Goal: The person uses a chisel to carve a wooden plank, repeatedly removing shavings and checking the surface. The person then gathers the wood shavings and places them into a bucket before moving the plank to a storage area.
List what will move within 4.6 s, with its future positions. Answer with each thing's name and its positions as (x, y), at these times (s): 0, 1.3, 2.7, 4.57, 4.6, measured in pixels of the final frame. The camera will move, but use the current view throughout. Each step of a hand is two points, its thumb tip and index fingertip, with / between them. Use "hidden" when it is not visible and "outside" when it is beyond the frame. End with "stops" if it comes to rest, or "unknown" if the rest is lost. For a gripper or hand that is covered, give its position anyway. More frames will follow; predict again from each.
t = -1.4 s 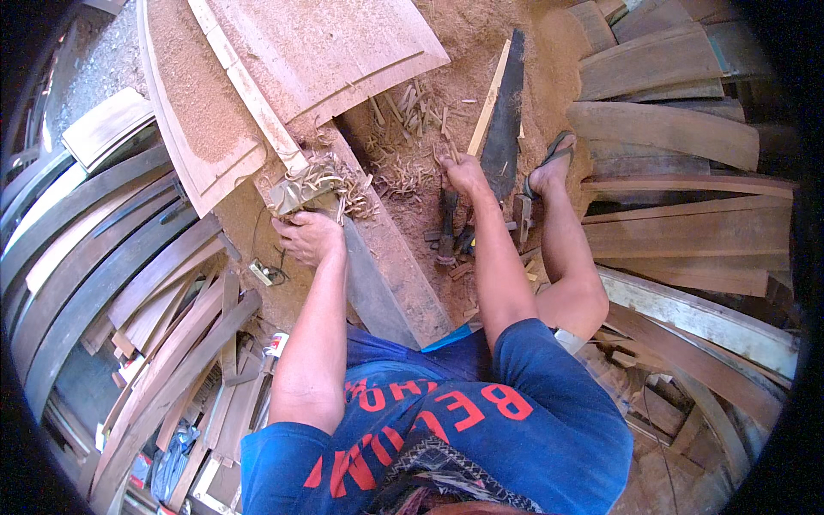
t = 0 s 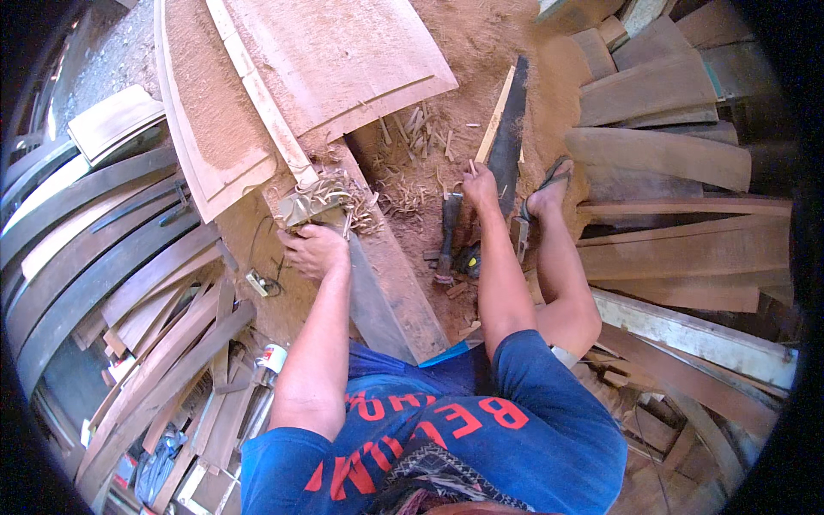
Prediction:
bundle of short wooden pegs: (416, 131) (421, 122) (451, 141) (446, 170) (437, 178)
right hand: (461, 170)/(466, 167) (416, 124)/(440, 126) (449, 127)/(450, 132) (435, 160)/(437, 161) (434, 159)/(437, 161)

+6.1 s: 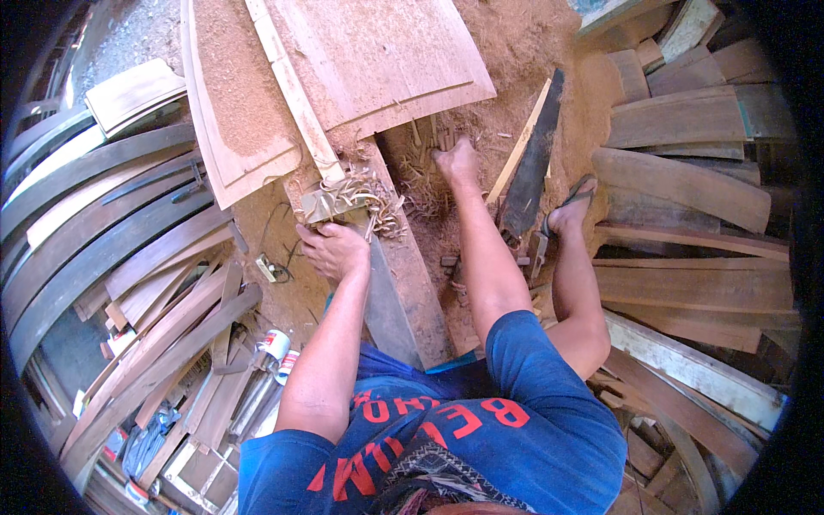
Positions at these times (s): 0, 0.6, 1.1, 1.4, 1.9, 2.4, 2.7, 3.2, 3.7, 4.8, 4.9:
bundle of short wooden pegs: (445, 139) (470, 132) (443, 123) (442, 122) (437, 124) (477, 178) (475, 242) (465, 353) (470, 344) (437, 384) (436, 384)
left hand: (322, 226)/(296, 229) (322, 225)/(297, 228) (320, 227)/(297, 231) (321, 225)/(296, 229) (321, 225)/(295, 229) (322, 224)/(298, 228) (420, 250)/(388, 218) (428, 350)/(437, 347) (451, 377)/(463, 350) (456, 388)/(465, 365) (455, 386)/(465, 364)
right hand: (439, 151)/(456, 139) (453, 141)/(467, 135) (443, 135)/(453, 128) (440, 135)/(448, 133) (437, 140)/(445, 136) (459, 193)/(474, 175) (455, 259)/(468, 229) (442, 372)/(456, 345) (455, 356)/(474, 331) (445, 403)/(455, 362) (448, 402)/(455, 366)

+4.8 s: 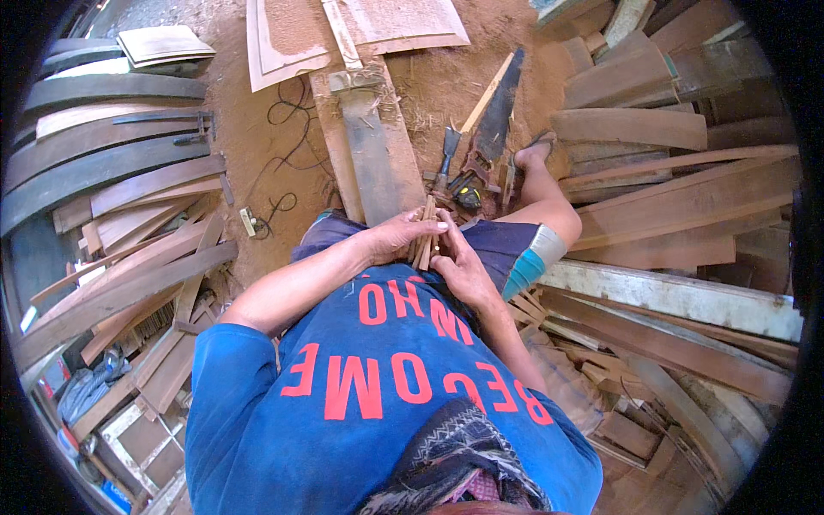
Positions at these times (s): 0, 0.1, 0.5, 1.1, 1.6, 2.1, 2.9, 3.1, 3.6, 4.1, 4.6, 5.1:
bundle of short wooden pegs: (425, 234) (424, 235) (419, 233) (428, 235) (429, 236) (420, 222) (389, 183) (390, 169) (395, 164) (348, 190) (299, 241) (313, 248)
single wooden peg: hidden hidden hidden hidden hidden hidden hidden (431, 74) (416, 140) hidden hidden hidden
wide chisel: (447, 157) (447, 157) (447, 157) (447, 157) (447, 157) (447, 157) (447, 157) (447, 157) (447, 157) (447, 151) (449, 138) (466, 134)
left hand: (445, 226)/(451, 220) (444, 224)/(451, 218) (440, 225)/(449, 221) (452, 242)/(453, 236) (449, 261)/(451, 251) (432, 223)/(434, 222) (399, 183)/(404, 180) (400, 167)/(405, 164) (404, 157)/(410, 161) (359, 179)/(359, 179) (305, 232)/(304, 233) (321, 243)/(326, 241)
right hand: (433, 256)/(441, 214) (436, 258)/(442, 217) (441, 250)/(442, 237) (452, 245)/(451, 242) (435, 213)/(427, 205) (431, 128)/(433, 126) (416, 89)/(424, 92) (432, 91)/(434, 93) (417, 159)/(416, 152) (426, 166)/(442, 167) (441, 133)/(435, 139) (461, 139)/(461, 141)

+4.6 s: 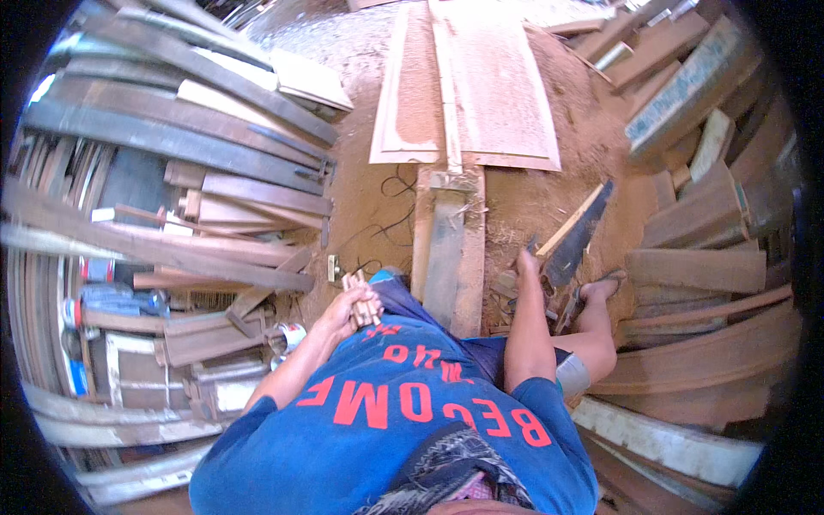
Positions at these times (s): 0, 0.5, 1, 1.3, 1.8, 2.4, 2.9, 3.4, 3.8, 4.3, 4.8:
bundle of short wooden pegs: (362, 297) (348, 313) (322, 310) (317, 325) (295, 325) (279, 324) (257, 293) (256, 257) (283, 212) (299, 223) (305, 304)
wide chisel: (525, 257) (526, 253) (376, 212) (293, 209) (287, 222) (327, 235) (339, 221) (330, 204) (342, 201) (343, 196) (327, 248)
left hand: (369, 293)/(369, 293) (379, 307)/(384, 308) (353, 297)/(355, 298) (353, 319)/(359, 320) (333, 320)/(335, 320) (304, 325)/(310, 327) (281, 303)/(285, 303) (278, 266)/(282, 267) (304, 222)/(306, 225) (321, 230)/(325, 232) (319, 304)/(323, 306)
right hand: (521, 251)/(514, 256) (518, 258)/(519, 260) (376, 212)/(380, 209) (299, 214)/(304, 207) (291, 224)/(297, 221) (325, 242)/(328, 243) (337, 227)/(339, 230) (327, 210)/(330, 211) (338, 205)/(339, 205) (342, 202)/(343, 201) (333, 254)/(335, 251)

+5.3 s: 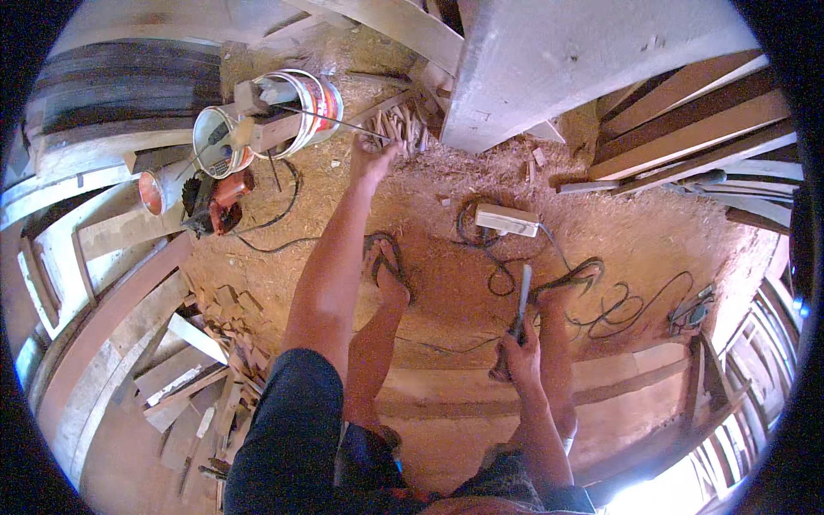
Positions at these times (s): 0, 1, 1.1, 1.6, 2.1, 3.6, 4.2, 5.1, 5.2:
wide chisel: (518, 324) (361, 181) (361, 181) (361, 181) hidden hidden hidden hidden hidden
gray plank with end block: (495, 488) (495, 488) (495, 488) (495, 488) (495, 488) (462, 509) (428, 514) (187, 474) (144, 451)
left hand: (399, 148)/(376, 140) (350, 391)/(341, 378) (347, 387)/(339, 374) (285, 359)/(283, 351) (279, 323)/(276, 325) outside outside (299, 507)/(290, 491) (322, 489)/(319, 476)
right hand: (503, 336)/(508, 328) (400, 254)/(414, 236) (414, 266)/(428, 250) (522, 418)/(527, 403) (448, 505)/(452, 497) outside outside (201, 510)/(173, 495) (154, 477)/(127, 465)

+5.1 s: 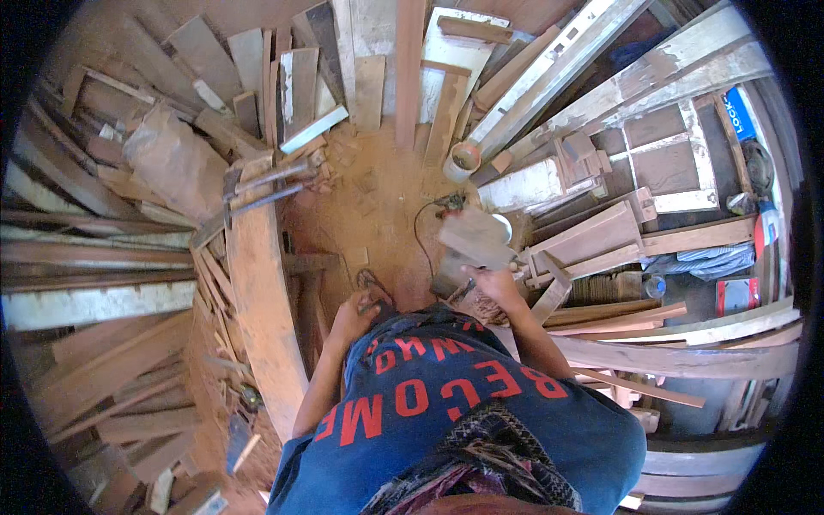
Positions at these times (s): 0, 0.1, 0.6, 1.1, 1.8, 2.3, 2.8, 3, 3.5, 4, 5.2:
gray plank with end block: (466, 251) (487, 229) (514, 135) (530, 47) (539, 38) (529, 47) (539, 41) (534, 42) (538, 48) (533, 40) (528, 61)
left hand: (377, 308)/(370, 293) (358, 315)/(354, 307) (338, 254)/(333, 249) (353, 187)/(346, 190) (344, 177)/(340, 181) (339, 195)/(334, 196) (355, 171)/(348, 179) (351, 181)/(345, 186) (355, 167)/(351, 176) (365, 167)/(361, 175) (359, 174)/(353, 179)
right hand: (467, 265)/(475, 244) (488, 238)/(501, 223) (515, 140)/(529, 136) (530, 52)/(543, 52) (532, 42)/(542, 44) (517, 52)/(524, 54) (534, 42)/(543, 47) (538, 36)/(548, 44) (545, 42)/(555, 49) (529, 43)/(547, 44) (550, 37)/(563, 39)

